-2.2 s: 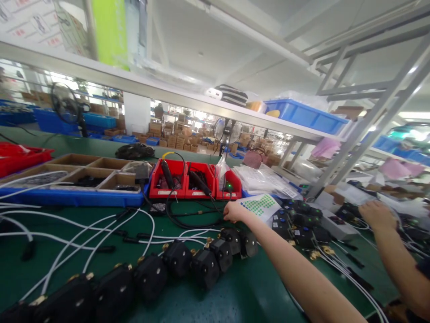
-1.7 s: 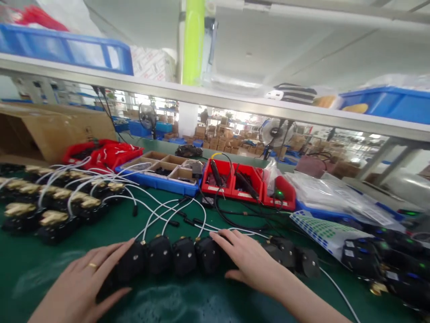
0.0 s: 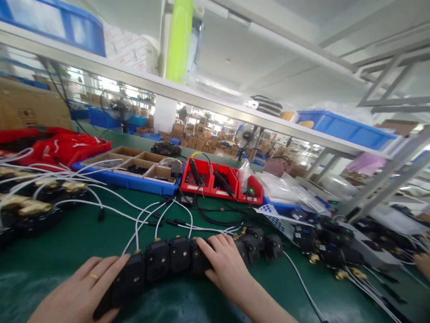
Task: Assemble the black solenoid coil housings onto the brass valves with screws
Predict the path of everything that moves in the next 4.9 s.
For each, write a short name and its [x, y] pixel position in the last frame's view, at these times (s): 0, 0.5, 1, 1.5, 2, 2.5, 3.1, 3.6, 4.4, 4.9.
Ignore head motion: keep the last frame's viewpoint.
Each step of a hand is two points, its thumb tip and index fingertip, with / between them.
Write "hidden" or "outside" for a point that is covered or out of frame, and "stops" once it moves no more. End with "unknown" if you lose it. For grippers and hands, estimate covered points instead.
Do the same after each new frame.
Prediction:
row of black solenoid valves with white cables: [167, 258] [170, 259] [175, 245] [198, 244] [190, 256] [197, 251] [223, 246] [233, 243] [249, 256] [241, 224]
right hand: [208, 267]/[196, 242] [209, 264]/[196, 234] [199, 240]/[192, 217] [220, 234]/[208, 212] [207, 281]/[197, 235] [229, 265]/[228, 238] [255, 258]/[249, 246] [216, 302]/[229, 253] [249, 285]/[248, 259] unknown

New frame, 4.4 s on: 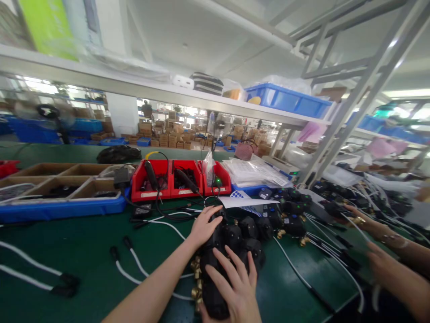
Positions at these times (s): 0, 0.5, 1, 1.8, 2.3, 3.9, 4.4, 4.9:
row of black solenoid valves with white cables: [214, 260] [192, 232] [192, 232] [192, 232] [192, 232] [192, 232] hidden hidden
left hand: [222, 217]/[222, 208] [152, 289]/[160, 248] unknown

